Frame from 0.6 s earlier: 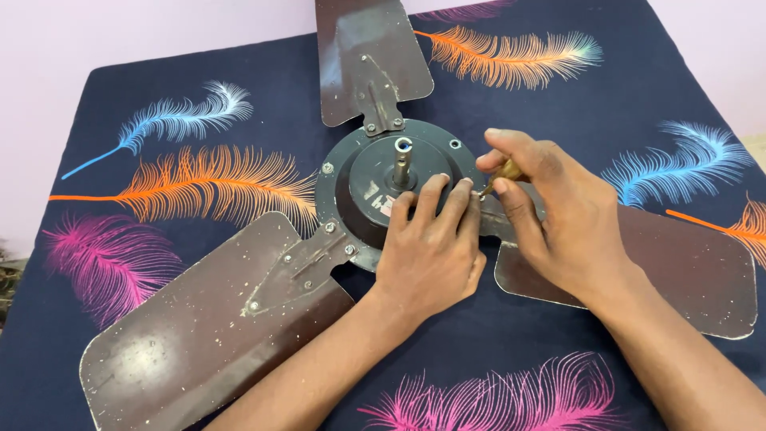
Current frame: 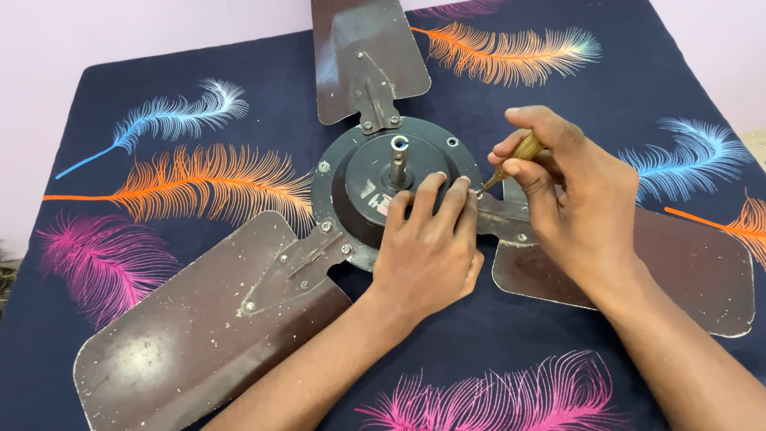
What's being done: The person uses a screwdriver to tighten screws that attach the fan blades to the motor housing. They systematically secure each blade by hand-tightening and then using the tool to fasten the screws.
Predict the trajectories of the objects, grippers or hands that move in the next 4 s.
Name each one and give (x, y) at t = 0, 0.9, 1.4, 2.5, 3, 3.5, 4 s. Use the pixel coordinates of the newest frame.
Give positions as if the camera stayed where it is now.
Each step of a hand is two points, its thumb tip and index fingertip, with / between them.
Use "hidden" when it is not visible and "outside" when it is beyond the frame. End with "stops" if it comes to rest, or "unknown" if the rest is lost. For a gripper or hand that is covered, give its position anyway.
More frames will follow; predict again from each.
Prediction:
small screwdriver with a yellowish handle: (516, 159) (508, 165) (521, 218) (470, 251) (467, 254) (463, 269) (462, 272)
left hand: (471, 247)/(466, 192) (472, 242)/(467, 192) (388, 172)/(388, 231) (356, 191)/(378, 246) stops
right hand: (505, 154)/(515, 108) (498, 161)/(507, 115) (574, 163)/(530, 202) (506, 190)/(493, 244) (508, 189)/(491, 243) (500, 199)/(495, 246) (498, 197)/(497, 242)

